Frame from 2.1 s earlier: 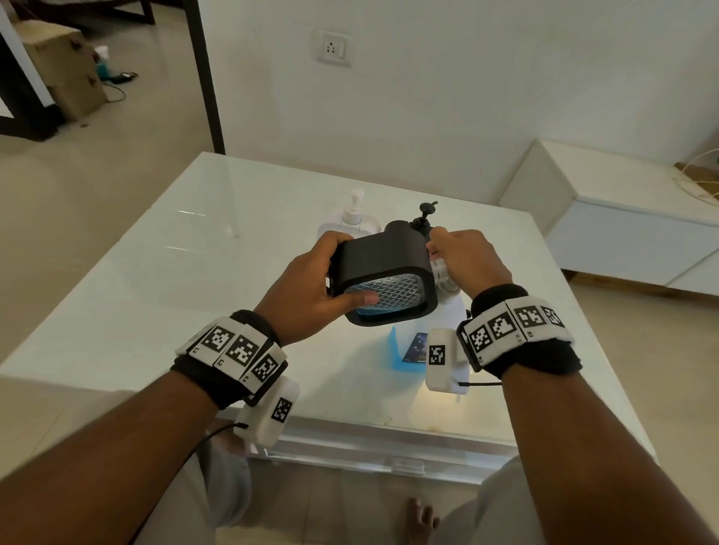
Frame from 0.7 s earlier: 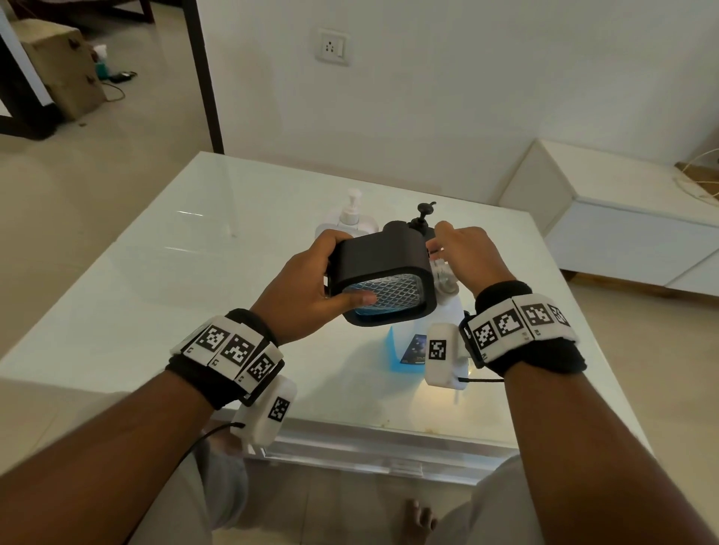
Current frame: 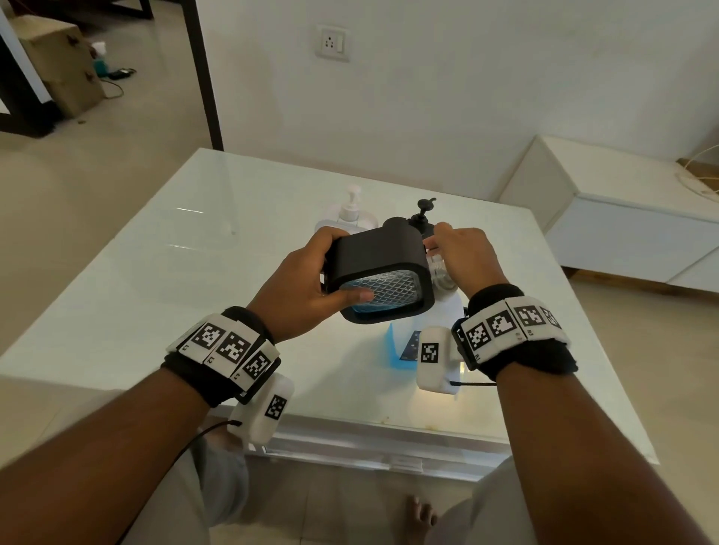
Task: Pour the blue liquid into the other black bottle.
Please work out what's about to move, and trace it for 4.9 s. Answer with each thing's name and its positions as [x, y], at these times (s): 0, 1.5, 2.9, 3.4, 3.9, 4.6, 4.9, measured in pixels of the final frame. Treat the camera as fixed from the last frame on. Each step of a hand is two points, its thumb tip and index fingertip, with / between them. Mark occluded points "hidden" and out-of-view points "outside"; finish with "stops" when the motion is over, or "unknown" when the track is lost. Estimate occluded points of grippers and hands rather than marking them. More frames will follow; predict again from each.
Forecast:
right hand: [435, 229]/[415, 247] [435, 227]/[416, 247] [419, 228]/[409, 248] [433, 225]/[417, 240] [434, 224]/[416, 247] [429, 233]/[413, 251] [434, 232]/[415, 249]

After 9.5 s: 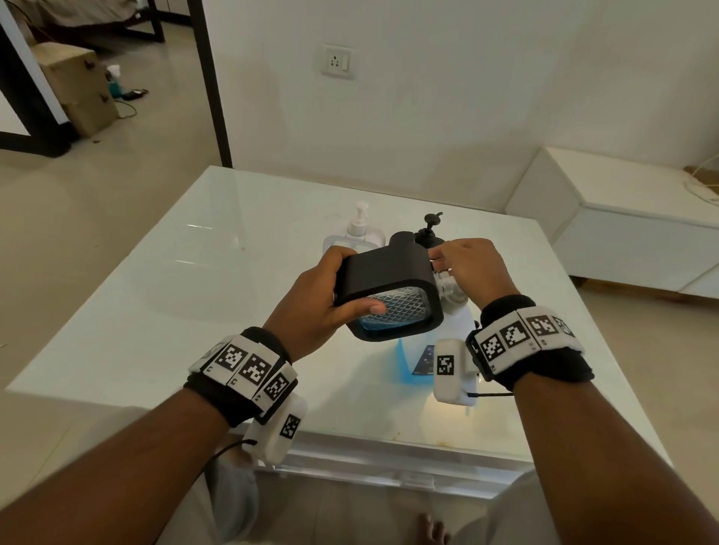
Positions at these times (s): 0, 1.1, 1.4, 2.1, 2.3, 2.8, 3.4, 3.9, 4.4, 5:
right hand: [438, 250]/[422, 259] [439, 248]/[431, 263] [445, 240]/[429, 253] [438, 244]/[426, 260] [442, 247]/[428, 263] [447, 243]/[430, 255] [450, 239]/[430, 253] [443, 247]/[424, 253] [450, 240]/[429, 251] [460, 242]/[434, 248]

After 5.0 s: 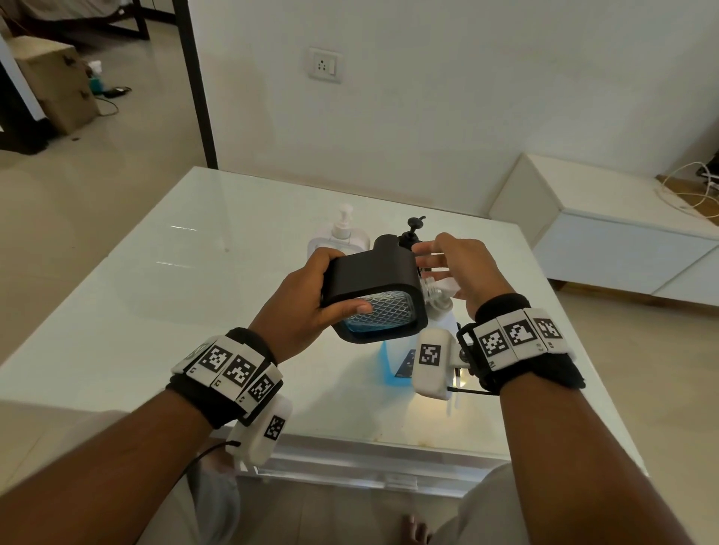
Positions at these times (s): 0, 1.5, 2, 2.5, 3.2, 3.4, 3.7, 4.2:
right hand: [440, 245]/[415, 251] [434, 256]/[415, 271] [431, 246]/[413, 264] [428, 256]/[410, 273] [426, 255]/[409, 275] [426, 256]/[413, 275] [424, 245]/[409, 266] [420, 250]/[409, 272]

